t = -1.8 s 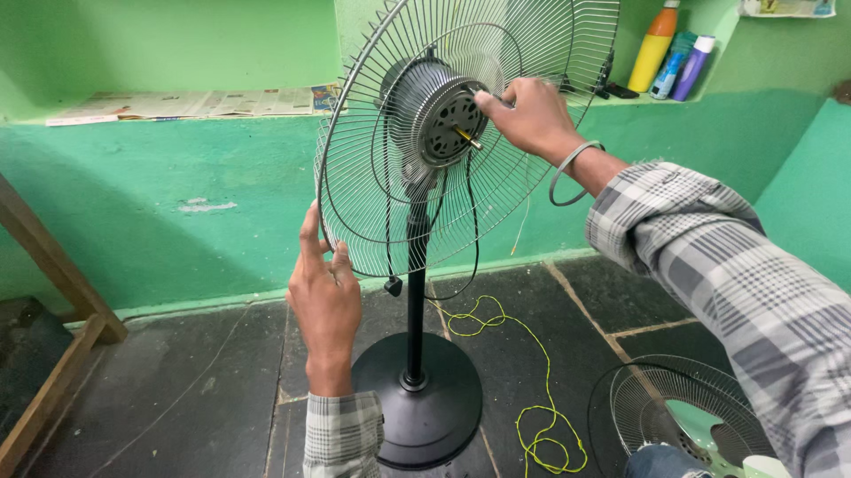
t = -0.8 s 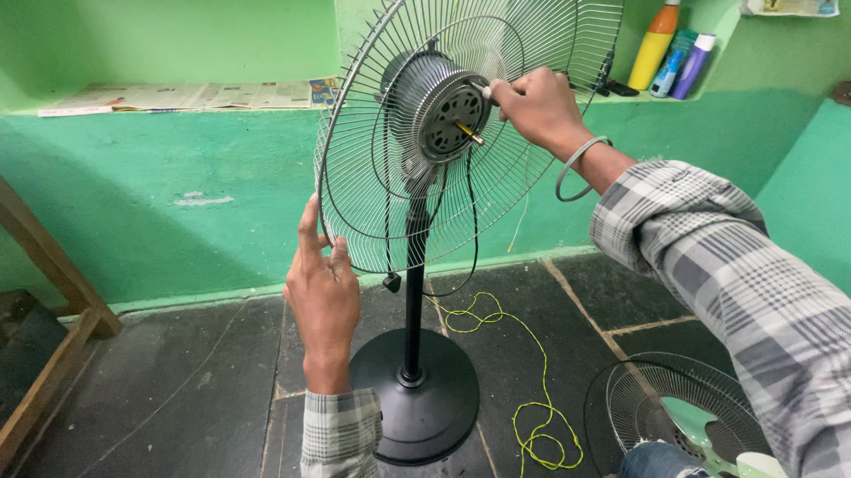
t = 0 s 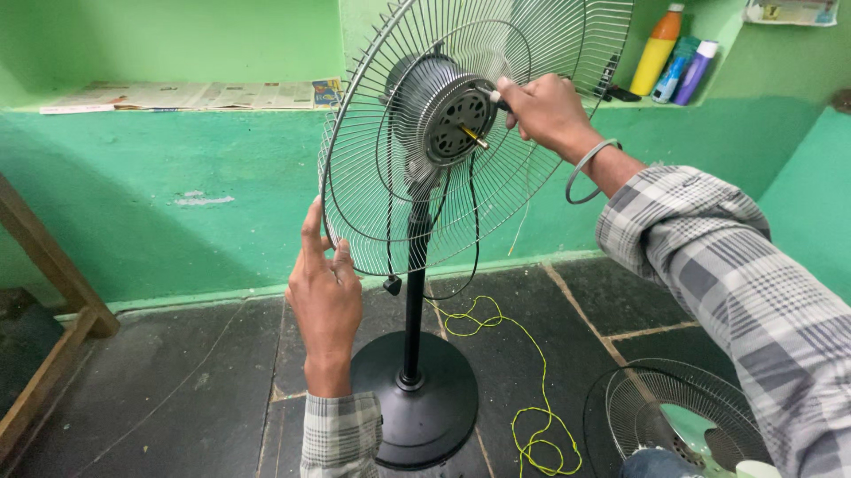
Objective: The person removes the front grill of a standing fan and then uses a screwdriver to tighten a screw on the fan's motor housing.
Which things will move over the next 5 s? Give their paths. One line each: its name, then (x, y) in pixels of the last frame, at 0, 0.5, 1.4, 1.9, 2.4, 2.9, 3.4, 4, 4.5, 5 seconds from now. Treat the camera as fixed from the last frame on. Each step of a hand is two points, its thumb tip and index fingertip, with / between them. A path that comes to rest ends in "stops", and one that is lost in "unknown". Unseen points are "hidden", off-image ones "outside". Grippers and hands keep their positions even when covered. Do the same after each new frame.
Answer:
silver wire fan grill with open center ring: (457, 122) (459, 123) (457, 124) (456, 124) (460, 124) (461, 128) (456, 127) (454, 125) (457, 131) (413, 237)
black-handled screwdriver: (499, 98) (497, 102) (490, 97) (495, 107) (476, 126) (477, 137) (475, 146) (475, 142) (532, 315) (494, 466)
left hand: (344, 245)/(312, 195) (345, 246)/(314, 200) (345, 248)/(313, 201) (346, 248)/(313, 199) (355, 242)/(328, 223) (344, 225)/(353, 247) (318, 208)/(321, 231) (325, 208)/(329, 227) (327, 207)/(329, 225) (342, 238)/(338, 243)
right hand: (500, 86)/(513, 123) (499, 87)/(509, 114) (493, 80)/(508, 97) (491, 100)/(502, 126) (465, 129)/(484, 145) (465, 145)/(475, 139) (464, 142)/(478, 149) (468, 148)/(482, 145) (516, 304)/(515, 317) (485, 458)/(488, 470)

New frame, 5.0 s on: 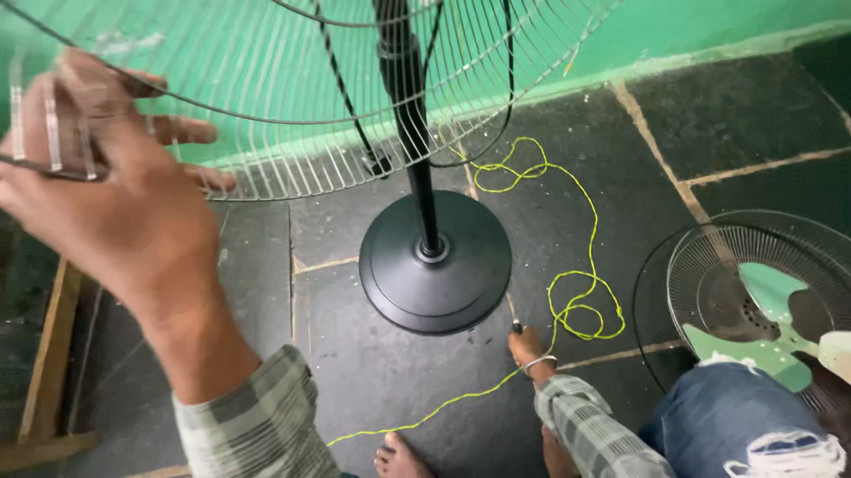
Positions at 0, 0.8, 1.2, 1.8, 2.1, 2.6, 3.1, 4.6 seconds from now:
silver wire fan grill with open center ring: (319, 73) outside outside outside outside outside outside outside
black-handled screwdriver: (517, 328) (482, 363) (441, 403) stops
left hand: (96, 102)/(142, 106) (44, 19)/(125, 66) (5, 19)/(59, 42) (17, 11)/(102, 76) (19, 11)/(102, 75) (43, 20)/(115, 76) (41, 27)/(114, 77) (54, 25)/(124, 84)
right hand: (507, 326)/(509, 336) outside outside outside outside outside outside outside

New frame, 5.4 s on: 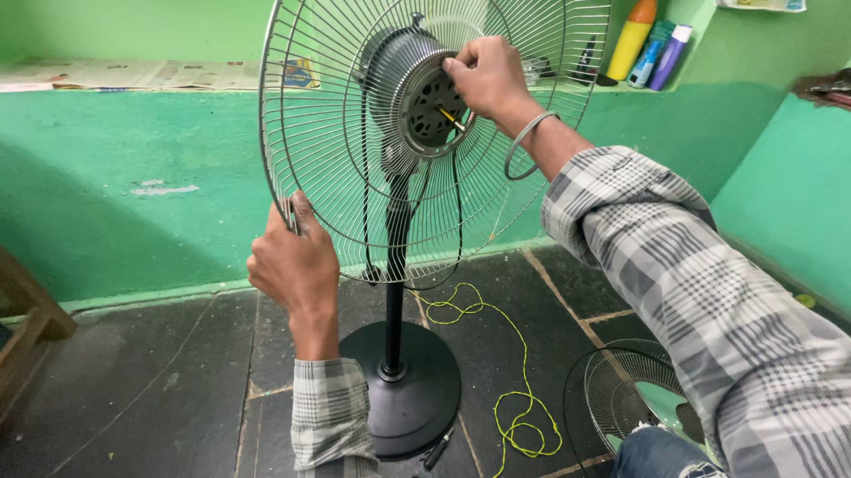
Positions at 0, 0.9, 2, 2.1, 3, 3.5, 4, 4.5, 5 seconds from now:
right hand: (445, 61)/(454, 75) (452, 56)/(452, 85) (457, 54)/(451, 74) (453, 58)/(450, 74) (449, 58)/(442, 86) (443, 60)/(444, 73) (449, 56)/(441, 85) (455, 54)/(438, 84) (461, 48)/(446, 77)

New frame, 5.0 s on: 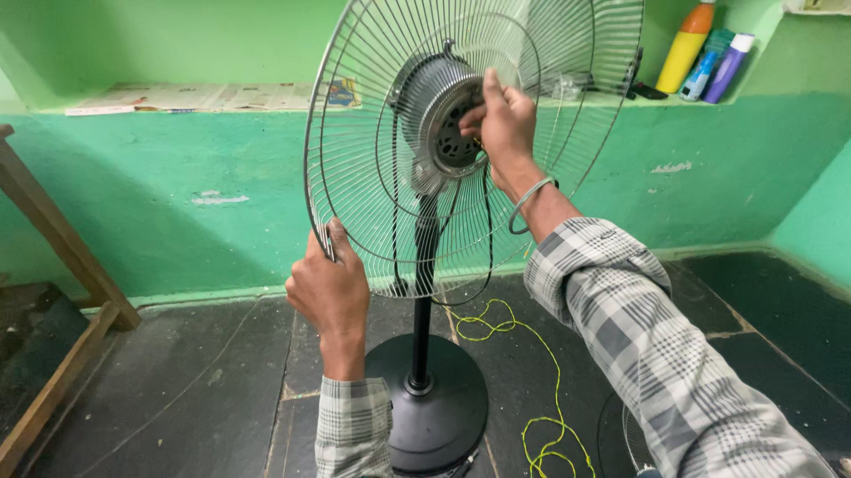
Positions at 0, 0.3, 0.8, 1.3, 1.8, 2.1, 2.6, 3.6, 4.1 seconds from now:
silver wire fan grill with open center ring: (465, 126) (465, 130) (470, 131) (475, 166) (476, 171) (452, 188) (400, 259) (481, 169) (481, 167)
small screw: (491, 77) (485, 86) (486, 91) (521, 141) hidden hidden hidden hidden hidden
left hand: (333, 220)/(337, 246) (332, 220)/(337, 242) (332, 218)/(336, 238) (331, 224)/(330, 243) (334, 232)/(336, 250) (335, 248)/(335, 263) (306, 272)/(314, 284) (350, 247)/(352, 258) (344, 257)/(344, 275)
right hand: (493, 74)/(477, 102) (484, 83)/(471, 110) (483, 90)/(475, 113) (521, 138)/(510, 160) (455, 408)/(463, 408) (486, 447)/(490, 447) outside (430, 380)/(437, 383) (568, 271)/(539, 287)

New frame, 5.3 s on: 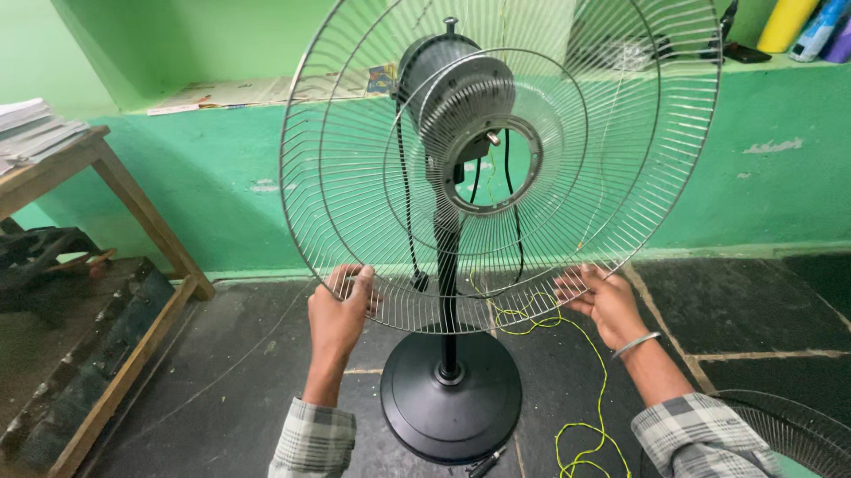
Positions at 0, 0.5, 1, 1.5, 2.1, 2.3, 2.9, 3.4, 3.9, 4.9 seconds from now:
silver wire fan grill with open center ring: (492, 165) (498, 161) (501, 161) (465, 168) (505, 158) (466, 167) (501, 157) (495, 141) (497, 140) (506, 149)
left hand: (368, 268)/(370, 272) (383, 269)/(369, 248) (393, 282)/(383, 265) (381, 302)/(385, 310) (386, 279)/(380, 287) (381, 296)/(385, 307) (396, 286)/(398, 313) (383, 277)/(391, 309) (399, 284)/(397, 323) (396, 292)/(392, 335)
right hand: (585, 266)/(573, 271) (570, 274)/(559, 280) (567, 272)/(553, 277) (569, 257)/(566, 255) (562, 281)/(557, 281) (564, 271)/(558, 272) (584, 270)/(579, 276) (596, 263)/(592, 268) (613, 253)/(610, 268) (655, 246)/(636, 291)

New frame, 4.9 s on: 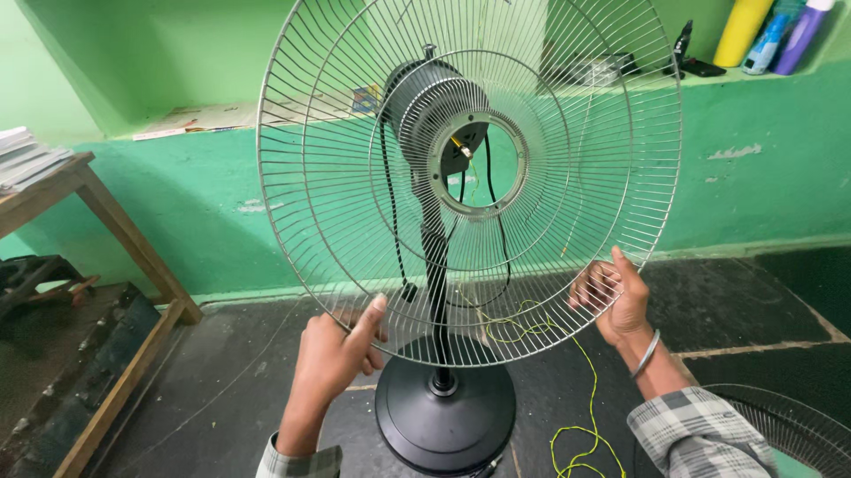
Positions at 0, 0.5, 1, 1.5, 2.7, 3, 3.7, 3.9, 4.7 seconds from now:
silver wire fan grill with open center ring: (479, 165) (468, 163) (469, 161) (482, 173) (492, 151) (495, 152) (531, 120) (541, 107) (744, 280)
left hand: (382, 300)/(379, 342) (376, 300)/(374, 337) (376, 299)/(373, 334) (382, 303)/(378, 337) (417, 332)/(391, 304) (423, 335)/(395, 301) (443, 346)/(399, 253) (456, 333)/(400, 243) (670, 339)/(607, 260)
right hand: (620, 248)/(606, 291) (619, 247)/(605, 291) (618, 249)/(603, 291) (591, 263)/(588, 300) (585, 263)/(581, 290) (589, 264)/(585, 292) (608, 257)/(597, 280) (619, 251)/(611, 276) (780, 469)/(744, 475)

